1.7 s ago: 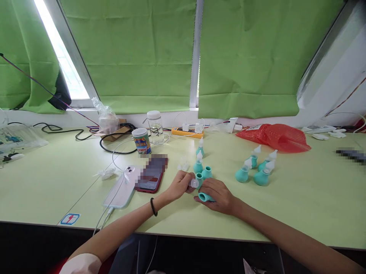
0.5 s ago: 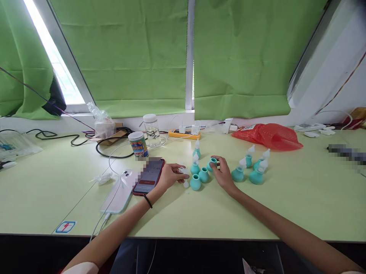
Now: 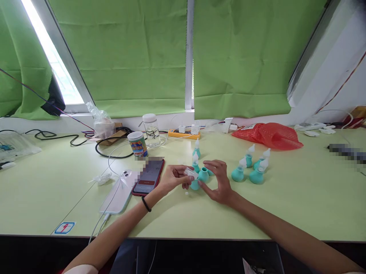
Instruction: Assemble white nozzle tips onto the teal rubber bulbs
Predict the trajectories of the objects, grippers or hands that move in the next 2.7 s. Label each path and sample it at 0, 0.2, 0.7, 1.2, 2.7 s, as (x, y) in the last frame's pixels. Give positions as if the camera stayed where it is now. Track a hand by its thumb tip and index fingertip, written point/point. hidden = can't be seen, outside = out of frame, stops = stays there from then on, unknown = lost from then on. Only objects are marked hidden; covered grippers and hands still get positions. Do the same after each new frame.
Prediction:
translucent white nozzle: (190, 174) (198, 180) (200, 180) (203, 179) (205, 177)
left hand: (194, 179)/(195, 172) (199, 186)/(201, 184) (195, 183)/(198, 174) (196, 182)/(199, 182) (185, 171)/(185, 173)
right hand: (201, 181)/(204, 166) (199, 186)/(196, 176) (200, 183)/(197, 176) (201, 183)/(199, 178) (203, 181)/(202, 178)

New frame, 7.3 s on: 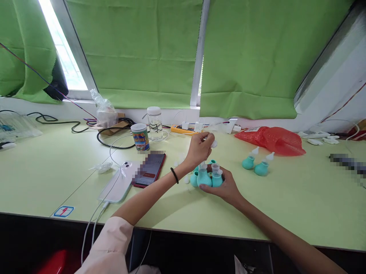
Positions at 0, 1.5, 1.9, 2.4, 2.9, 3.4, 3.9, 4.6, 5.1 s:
teal rubber bulb: (204, 180) (208, 187) (212, 181) (209, 178) (210, 179) (210, 178) (206, 187) (204, 192) (206, 201)
teal rubber bulb: (217, 180) (220, 183) (223, 187) (220, 180) (223, 180) (224, 181) (218, 184) (217, 194) (218, 201)
translucent white nozzle: (202, 167) (201, 172) (203, 167) (202, 163) (202, 164) (205, 163) (198, 175) (196, 181) (188, 173)
translucent white nozzle: (216, 170) (218, 172) (220, 171) (219, 174) (222, 173) (224, 173) (216, 178) (211, 190) (218, 212)
left hand: (214, 136)/(207, 145) (207, 175)/(206, 170) (202, 168)/(206, 166) (198, 169)/(201, 170) (198, 161)/(199, 165) (183, 167)/(184, 169) (202, 171)/(201, 166) (204, 178)/(193, 186) (201, 169)/(187, 177)
right hand: (202, 185)/(205, 172) (206, 186)/(205, 177) (210, 174)/(206, 176) (207, 179)/(207, 178) (208, 178)/(207, 172) (210, 179)/(208, 172) (203, 188)/(203, 182) (200, 198)/(202, 194) (205, 205)/(200, 198)

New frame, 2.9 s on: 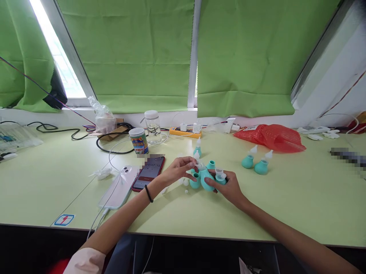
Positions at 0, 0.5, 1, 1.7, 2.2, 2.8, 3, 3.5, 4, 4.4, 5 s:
teal rubber bulb: (207, 180) (207, 180) (204, 189) (202, 194) (203, 204) (224, 158) (222, 158) (220, 159) stops
teal rubber bulb: (221, 181) (222, 182) (216, 186) (215, 196) (217, 202) (232, 167) (228, 167) (227, 162) (227, 163) (225, 170) (214, 187)
translucent white nozzle: (200, 166) (203, 165) (196, 177) (194, 184) (186, 176) (181, 158) (183, 164) (183, 166) hidden hidden hidden
translucent white nozzle: (220, 174) (222, 174) (214, 179) (210, 192) (217, 214) (234, 159) (231, 159) (225, 160) (225, 159) (221, 166) (208, 177)
left hand: (195, 163)/(196, 167) (181, 169)/(183, 172) (199, 173)/(198, 168) (202, 180)/(191, 189) (199, 171)/(184, 179) (188, 160)/(185, 156) (182, 166)/(184, 162) (185, 168)/(182, 164) (185, 165)/(183, 160) (193, 168)/(192, 164) (204, 181)/(203, 184)
right hand: (206, 180)/(205, 174) (208, 180)/(206, 173) (202, 190)/(202, 184) (199, 200)/(201, 196) (203, 207)/(199, 200) (223, 157)/(225, 160) (220, 157)/(223, 161) (216, 161)/(221, 157) (219, 162)/(223, 157) (220, 172)/(224, 162) (206, 189)/(214, 183)

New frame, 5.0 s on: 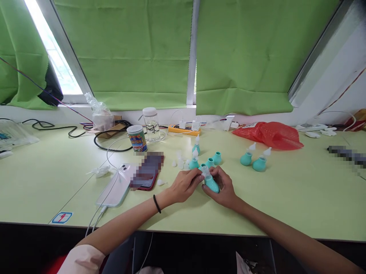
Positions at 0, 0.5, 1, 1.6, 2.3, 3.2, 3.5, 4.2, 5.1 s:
teal rubber bulb: (212, 184) (212, 182) (212, 182) (215, 180) (210, 187) (218, 177) (227, 160) (224, 165) (229, 159)
translucent white nozzle: (206, 174) (208, 171) (208, 170) (209, 171) (197, 182) (189, 168) (183, 161) (185, 167) hidden
left hand: (203, 178)/(201, 181) (203, 177)/(203, 174) (203, 176)/(204, 175) (184, 158)/(184, 159) (205, 183)/(197, 184) (194, 162)/(185, 171) (190, 165)/(187, 161) (188, 167)/(186, 163) (187, 164)/(188, 163)
right hand: (204, 186)/(212, 180) (205, 182)/(213, 178) (204, 183)/(213, 178) (208, 180)/(210, 173) (199, 188)/(201, 180) (210, 178)/(209, 175) (228, 156)/(227, 154) (223, 162)/(225, 154) (230, 158)/(236, 150)

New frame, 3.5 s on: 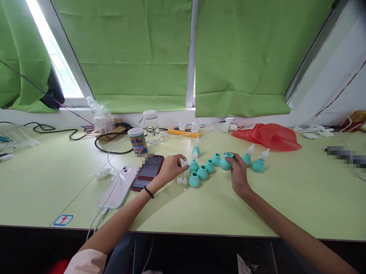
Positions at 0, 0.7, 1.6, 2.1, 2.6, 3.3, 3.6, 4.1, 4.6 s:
pair of teal bulbs with white nozzles: (252, 162) (252, 162) (252, 162) (252, 162) (254, 158) (246, 159) (215, 163) (182, 160) (190, 205)
left hand: (190, 166)/(187, 163) (188, 169)/(186, 165) (187, 166)/(188, 164) (189, 166)/(189, 163) (190, 166)/(189, 163) (189, 165)/(189, 162) (196, 182)/(193, 158) (193, 164)/(187, 168) (200, 211)/(190, 214)
right hand: (227, 157)/(226, 155) (223, 163)/(224, 156) (229, 159)/(235, 152) (230, 155)/(237, 143) (245, 153)/(241, 147) (254, 149)/(249, 147) (226, 148)/(221, 147) (187, 139)/(188, 142) (198, 185)/(203, 191)

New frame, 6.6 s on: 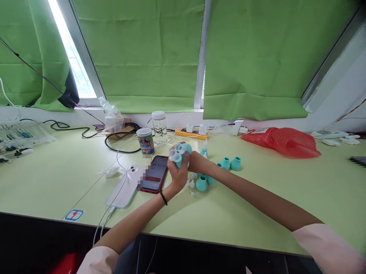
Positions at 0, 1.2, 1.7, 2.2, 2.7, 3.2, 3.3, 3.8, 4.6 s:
pair of teal bulbs with white nozzles: (181, 155) (208, 176) (206, 172) (203, 172) (205, 177) (209, 180) (209, 181) (212, 179) (214, 179)
left hand: (187, 153)/(185, 150) (209, 178)/(215, 169) (211, 175)/(212, 162) (205, 171)/(208, 157) (206, 181)/(210, 174) (212, 183)/(210, 182) (214, 183)/(210, 182) (220, 183)/(212, 179) (223, 182)/(214, 177)
right hand: (182, 162)/(184, 162) (219, 166)/(225, 177) (225, 153)/(233, 161) (216, 161)/(220, 163) (207, 174)/(210, 175) (211, 177)/(216, 181) (212, 176)/(216, 179) (214, 171)/(219, 174) (215, 171)/(220, 174)

